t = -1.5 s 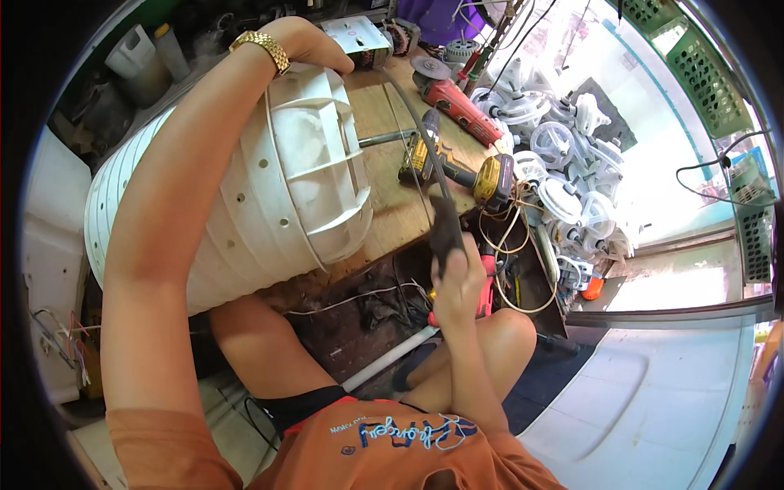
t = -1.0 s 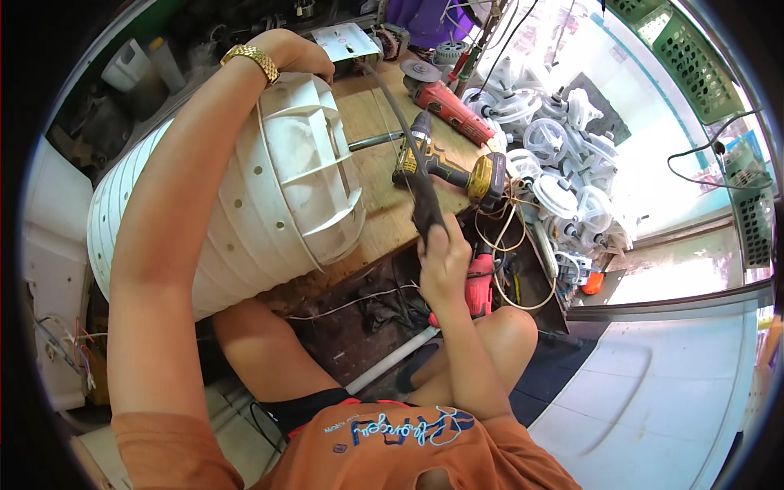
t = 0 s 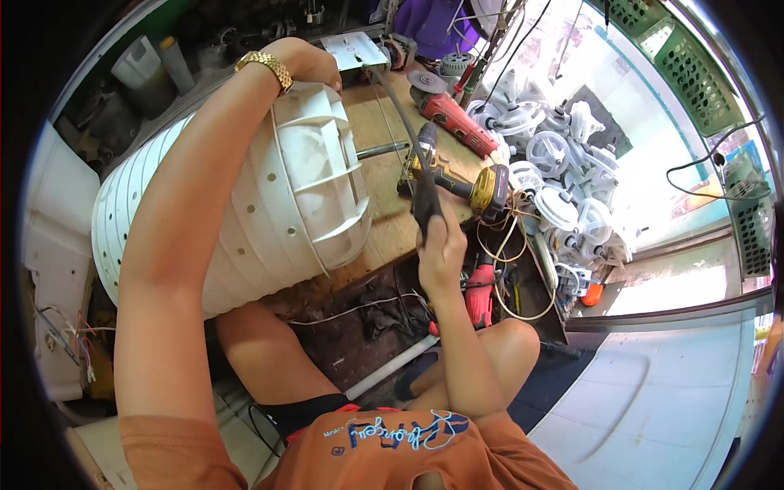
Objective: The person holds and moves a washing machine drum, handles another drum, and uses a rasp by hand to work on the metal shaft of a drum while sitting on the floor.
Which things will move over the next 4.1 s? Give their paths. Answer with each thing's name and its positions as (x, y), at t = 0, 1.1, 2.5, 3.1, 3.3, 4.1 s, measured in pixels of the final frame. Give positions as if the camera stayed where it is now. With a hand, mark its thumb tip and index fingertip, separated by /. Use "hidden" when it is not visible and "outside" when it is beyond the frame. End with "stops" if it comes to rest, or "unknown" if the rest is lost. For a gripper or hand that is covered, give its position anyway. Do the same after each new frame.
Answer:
hacksaw with black handle: (412, 147) (409, 167) (397, 131) (394, 134) (395, 137) (398, 140)
left hand: (335, 95)/(334, 92) (326, 92)/(321, 98) (323, 90)/(321, 93) (333, 94)/(313, 99) stops
right hand: (435, 226)/(424, 221) (445, 241)/(428, 232) (417, 179)/(418, 177) (409, 180)/(410, 137) (417, 185)/(420, 141) (419, 194)/(424, 151)

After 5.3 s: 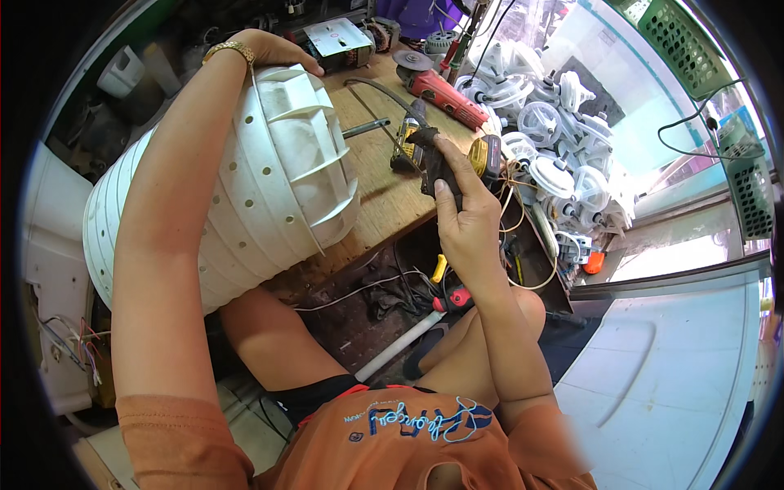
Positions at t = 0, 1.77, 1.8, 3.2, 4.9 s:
white perforated washing machine drum: (235, 191) (231, 202) (230, 199) (228, 123) (211, 151)
hacksaw with black handle: (404, 126) (400, 144) (396, 138) (350, 103) (328, 87)
left hand: (320, 76)/(302, 81) (319, 83)/(290, 94) (321, 83)/(292, 94) (249, 87)/(239, 73) (224, 100)/(232, 97)
right hand: (438, 186)/(441, 142) (424, 195)/(423, 148) (425, 190)/(424, 143) (395, 158)/(397, 149) (363, 125)/(374, 123)

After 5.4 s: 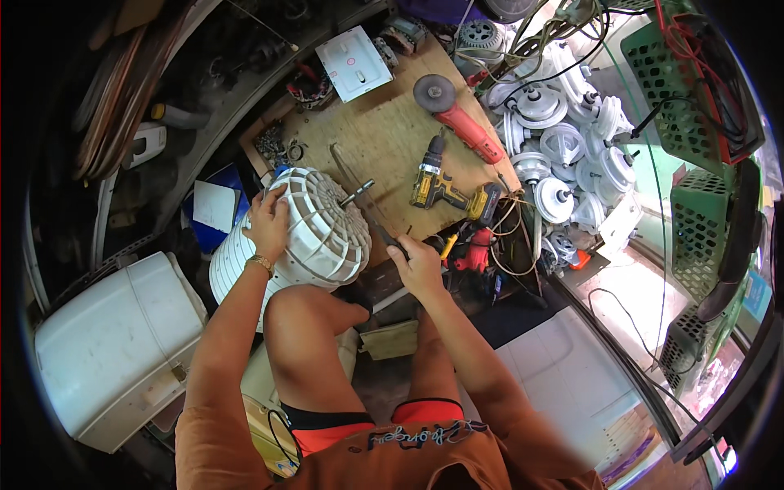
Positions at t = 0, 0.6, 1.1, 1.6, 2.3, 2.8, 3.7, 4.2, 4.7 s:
white perforated washing machine drum: (293, 243) (291, 240) (290, 237) (287, 245) (303, 261) (301, 253) (293, 254) stops
hacksaw with black handle: (364, 202) (365, 210) (362, 194) (393, 192) (415, 237) (391, 236) (378, 230) (380, 231) (373, 228)
right hand: (387, 251)/(393, 239) (391, 256)/(400, 252) (378, 240)/(388, 236) (409, 254)/(414, 246) (436, 300)/(442, 290) (418, 298)/(427, 286) (407, 285)/(417, 274) (406, 292)/(414, 282) (393, 274)/(405, 271)

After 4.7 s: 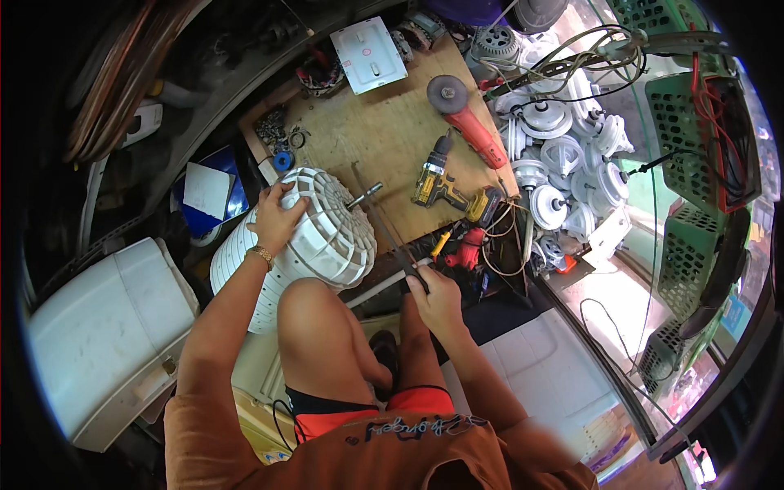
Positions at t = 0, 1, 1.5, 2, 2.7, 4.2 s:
white perforated washing machine drum: (296, 243) (295, 238) (300, 231) (296, 233) (290, 245) (295, 284)
hacksaw with black handle: (388, 228) (386, 224) (378, 193) (380, 199) (377, 205) (406, 278)
left hand: (306, 198)/(294, 184) (306, 202)/(294, 188) (306, 196)/(295, 182) (299, 188)/(288, 175) (298, 180)/(286, 167) (323, 265)/(327, 230)
right hand: (405, 274)/(416, 272) (400, 268)/(410, 265) (394, 245)/(402, 237) (397, 245)/(408, 247) (396, 255)/(405, 245) (417, 303)/(415, 299)

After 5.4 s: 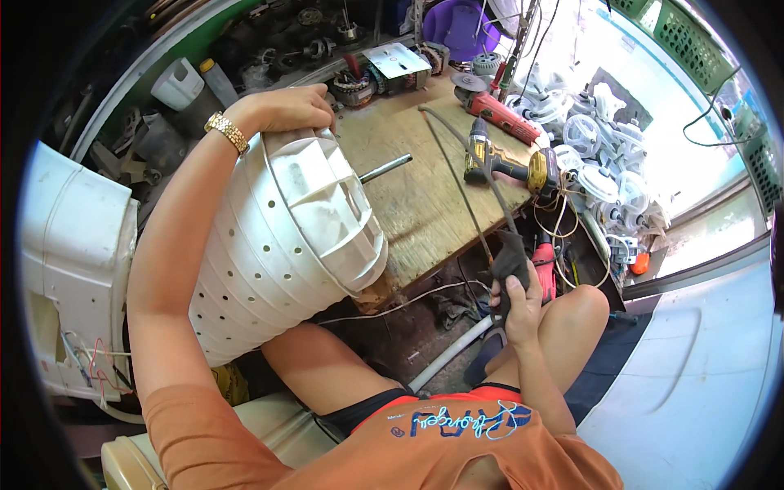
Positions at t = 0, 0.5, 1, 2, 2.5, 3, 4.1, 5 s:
hacksaw with black handle: (484, 190) (436, 178) (430, 176) (409, 170) (393, 145) (402, 170) stops
left hand: (323, 125)/(329, 132) (334, 121)/(330, 131) (331, 117)/(324, 131) (334, 118)/(324, 127) (340, 114)/(340, 117) (335, 116)/(332, 125) stops
right hand: (510, 276)/(504, 268) (479, 251)/(466, 252) (470, 241)/(458, 246) (449, 233)/(449, 194) (436, 199)/(425, 161) (448, 214)/(437, 175) (443, 203)/(433, 164) (450, 215)/(437, 173)

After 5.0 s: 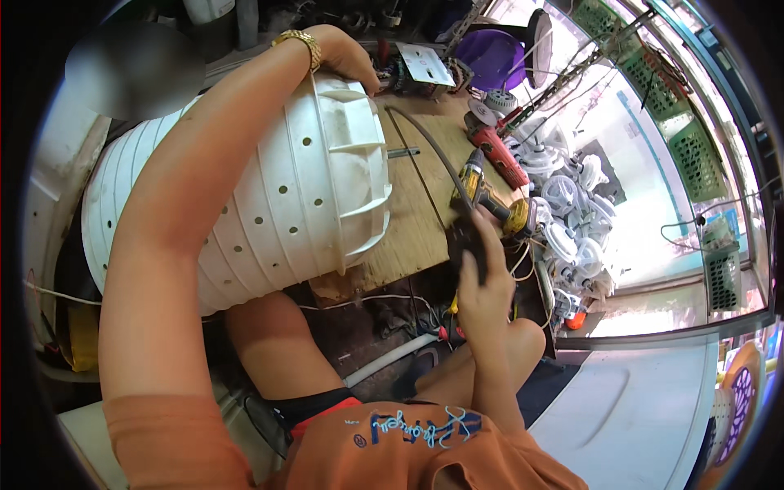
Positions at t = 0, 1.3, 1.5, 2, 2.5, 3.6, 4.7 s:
hacksaw with black handle: (441, 181) (422, 156) (444, 164) (430, 166) (452, 186) (445, 148) (432, 160)
right hand: (465, 242)/(471, 200) (461, 221)/(469, 180) (464, 221)/(473, 182) (469, 233)/(474, 191) (480, 239)/(489, 197) (462, 198)/(469, 160) (459, 220)/(464, 179)

